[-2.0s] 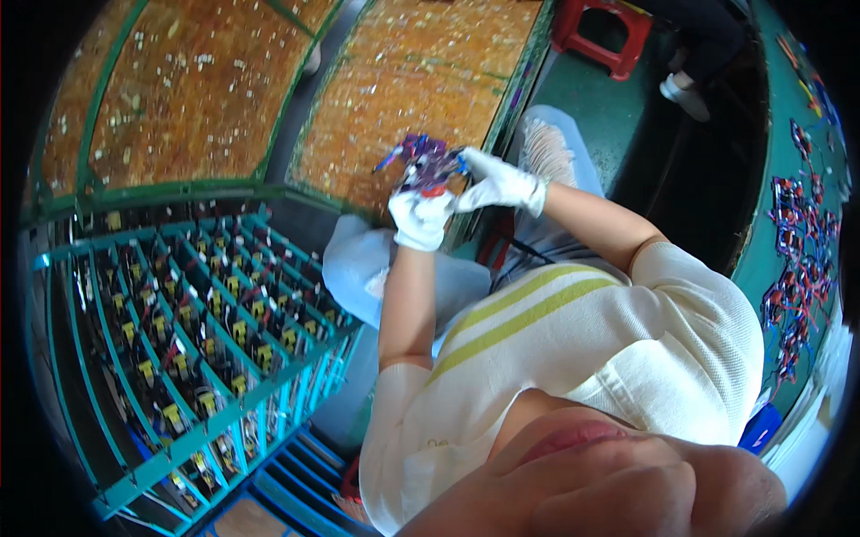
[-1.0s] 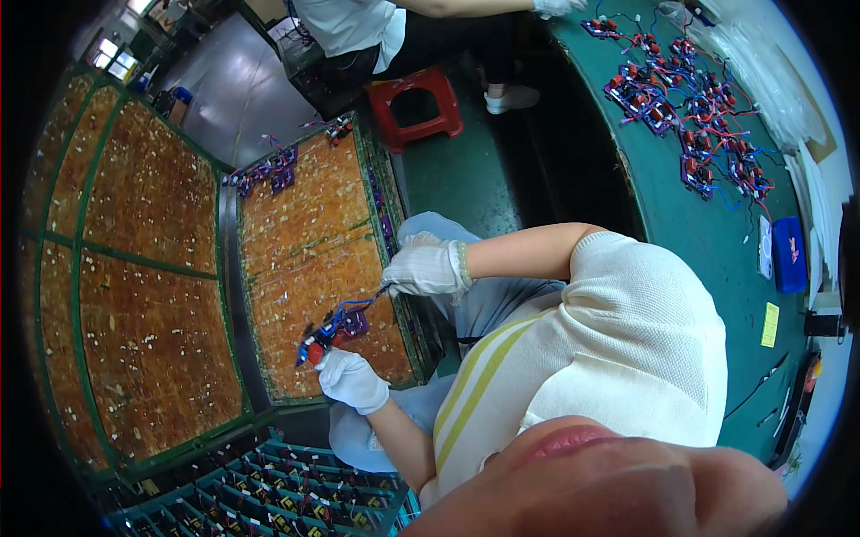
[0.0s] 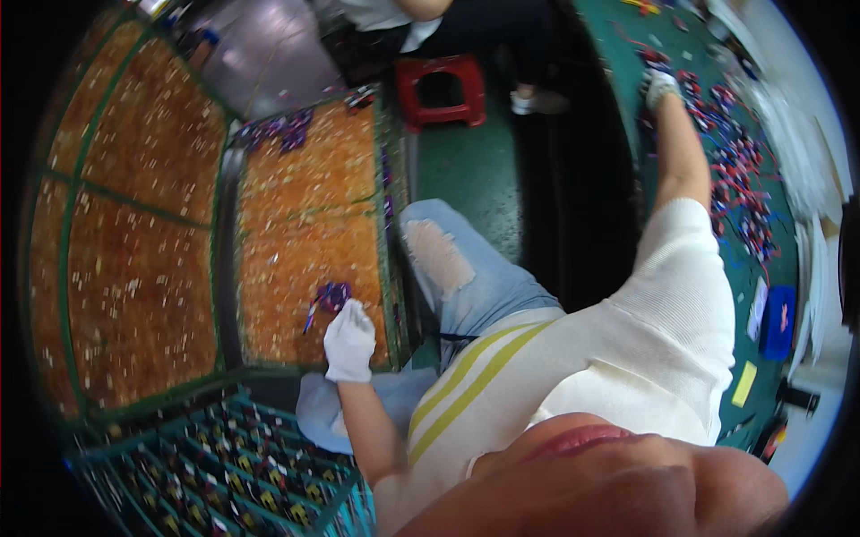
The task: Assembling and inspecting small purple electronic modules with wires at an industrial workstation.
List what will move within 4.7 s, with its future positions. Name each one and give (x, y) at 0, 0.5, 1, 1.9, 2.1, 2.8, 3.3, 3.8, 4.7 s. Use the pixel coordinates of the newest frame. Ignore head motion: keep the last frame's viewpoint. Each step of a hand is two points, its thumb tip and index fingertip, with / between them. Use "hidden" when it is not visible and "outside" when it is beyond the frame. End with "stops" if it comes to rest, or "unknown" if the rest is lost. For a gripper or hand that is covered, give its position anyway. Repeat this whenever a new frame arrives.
bunch of purple circuit modules with wires: (275, 130) (275, 130) (275, 130) (270, 137) (268, 177) (316, 273) stops
purple circuit module with wires: (359, 98) (359, 98) (359, 98) (359, 98) (359, 98) (359, 98) (336, 139) (326, 289) (322, 311)
left hand: (332, 333)/(340, 319) (356, 312)/(364, 301) (348, 316)/(332, 334) (337, 316)/(335, 318) (326, 312)/(335, 313) (320, 336)/(321, 349) (326, 328)/(322, 349) (355, 284)/(330, 293) (333, 300)/(319, 280)
right hand: (614, 68)/(611, 72) (492, 67)/(505, 37) (310, 161)/(315, 107) (250, 162)/(254, 153) (262, 196)/(267, 193) (314, 154)/(317, 117) (340, 148)/(341, 140) (350, 274)/(348, 272) (361, 278)/(351, 278)

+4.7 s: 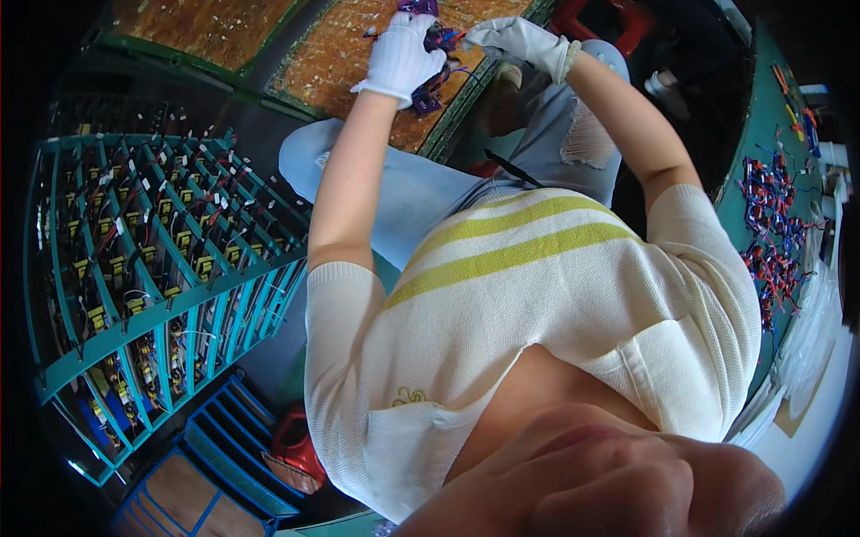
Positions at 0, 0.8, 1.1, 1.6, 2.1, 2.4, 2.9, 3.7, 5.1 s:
purple circuit module with wires: (438, 40) (399, 10) (384, 25) (389, 3) (373, 6) (347, 3) (399, 12) (396, 26) (394, 2)
left hand: (436, 56)/(439, 32) (397, 15)/(396, 2) (385, 36)/(383, 32) (383, 10)/(400, 13) (336, 7)/(371, 12) (291, 57)/(320, 29) (402, 12)/(412, 27) (410, 12)/(418, 7) (415, 8)/(388, 5)
right hand: (482, 54)/(470, 50) (441, 14)/(439, 33) (429, 20)/(423, 20) outside (375, 9)/(376, 10) outside outside (407, 18)/(401, 31) outside

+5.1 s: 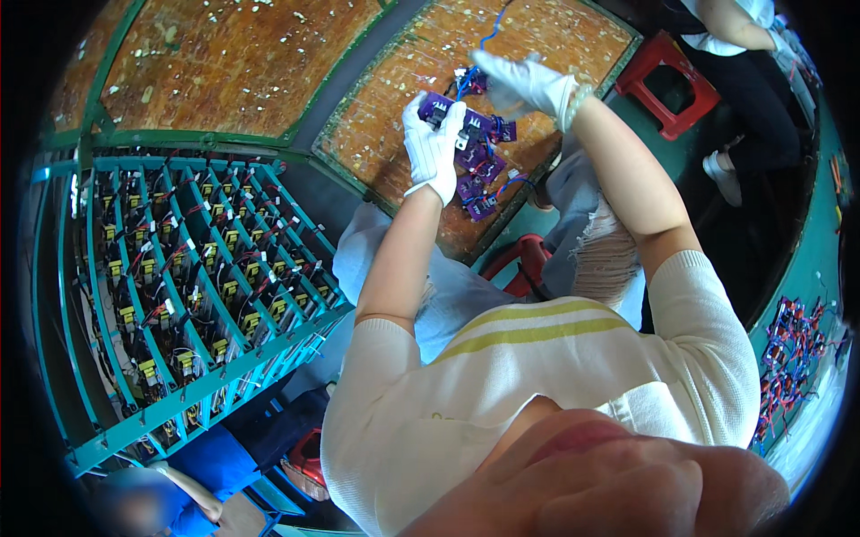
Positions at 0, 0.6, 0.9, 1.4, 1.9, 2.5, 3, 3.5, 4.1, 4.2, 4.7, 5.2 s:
purple circuit module with wires: (449, 121) (442, 107) (469, 126) (510, 150) (540, 165) (529, 173) (537, 179) (514, 168) (527, 163) (530, 157) (536, 157) (513, 177)
left hand: (473, 109)/(442, 94) (443, 115)/(399, 91) (447, 112)/(428, 99) (472, 149)/(477, 125) (554, 190)/(517, 160) (527, 204)/(503, 179) (542, 213)/(533, 191) (507, 205)/(522, 192) (540, 211)/(540, 198) (547, 210)/(544, 195) (535, 186)/(543, 184) (464, 198)/(510, 193)
right hand: (500, 67)/(492, 90) (448, 119)/(455, 85) (477, 97)/(471, 86) (524, 116)/(509, 108) (562, 133)/(543, 125) (565, 159)/(551, 157) (568, 175)/(570, 128) (529, 172)/(531, 163) (517, 172)/(508, 164) (521, 169)/(513, 161) (534, 179)/(520, 169) (530, 194)/(530, 180)

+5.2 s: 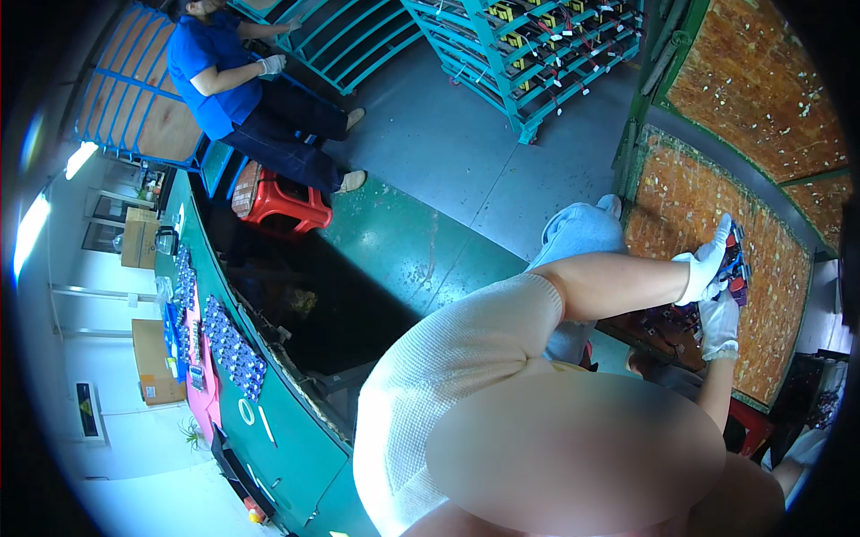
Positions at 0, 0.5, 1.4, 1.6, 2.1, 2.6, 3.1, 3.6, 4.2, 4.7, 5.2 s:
left hand: (727, 218)/(727, 263) (719, 224)/(719, 269) (717, 223)/(720, 270) (717, 226)/(721, 269) (719, 229)/(722, 272) (719, 228)/(721, 272) (716, 228)/(723, 270) (717, 229)/(723, 271) (726, 234)/(723, 273) (728, 243)/(720, 274) (729, 252)/(716, 275)
right hand: (708, 289)/(713, 287) (697, 299)/(708, 289) (695, 300)/(705, 290) (695, 301)/(704, 291) (693, 304)/(704, 296) (692, 305)/(700, 298) (689, 304)/(699, 297) (686, 305)/(698, 300) (699, 295)/(703, 295) (696, 300)/(699, 301) (698, 299)/(700, 303)

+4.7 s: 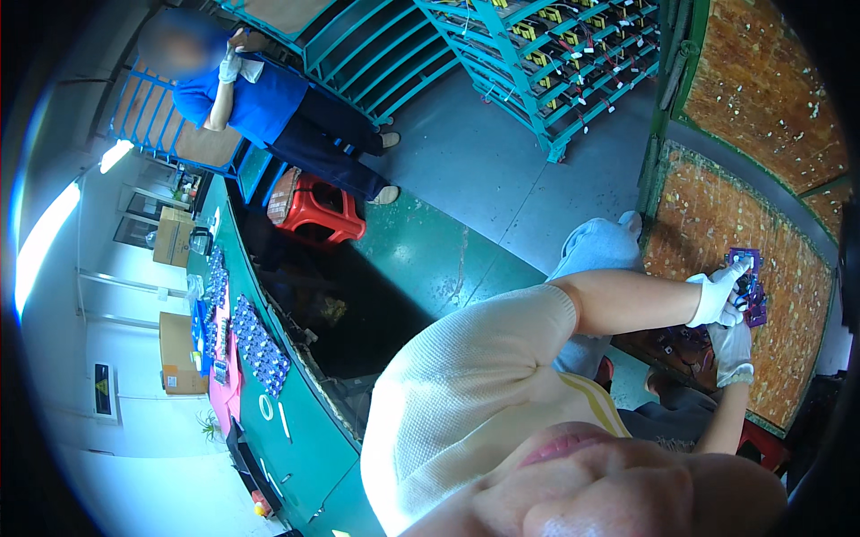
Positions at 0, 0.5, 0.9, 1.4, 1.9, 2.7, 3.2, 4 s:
left hand: (747, 257)/(740, 289) (749, 266)/(737, 290) (750, 264)/(739, 293) (745, 263)/(736, 295) (747, 262)/(737, 295) (751, 249)/(754, 290) (722, 325)/(718, 312) (672, 322)/(688, 309)
right hand: (715, 316)/(718, 317) (717, 315)/(719, 319) (719, 315)/(720, 318) (719, 320)/(721, 320) (717, 320)/(721, 317) (729, 318)/(730, 307) (739, 528)/(740, 524) unknown

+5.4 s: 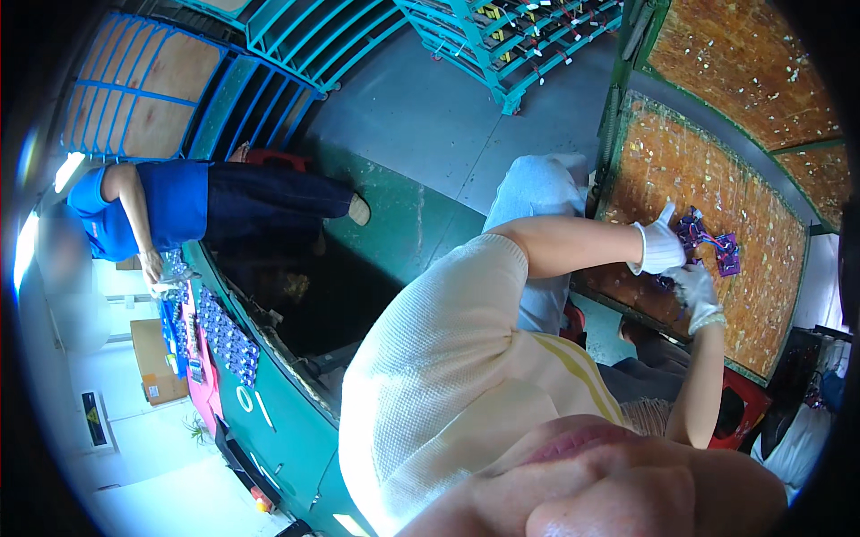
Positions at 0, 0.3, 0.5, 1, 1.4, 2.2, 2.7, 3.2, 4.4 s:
purple circuit module with wires: hidden (682, 266) (686, 267) (696, 317) (712, 226) (706, 223) (698, 214) (696, 272) (715, 270)
left hand: (662, 264)/(661, 263) (700, 247)/(696, 248) (690, 255)/(685, 247) (693, 304)/(700, 306) (705, 249)/(707, 243) (711, 266)/(703, 249) (663, 118)/(658, 142) (716, 288)/(682, 289) (711, 288)/(731, 270)
right hand: (668, 270)/(673, 278) (711, 258)/(699, 270) (709, 258)/(707, 252) (748, 271)/(752, 261) (699, 275)/(688, 272) (716, 273)/(713, 263) (711, 271)/(711, 274) (708, 259)/(714, 243) (729, 267)/(754, 246)

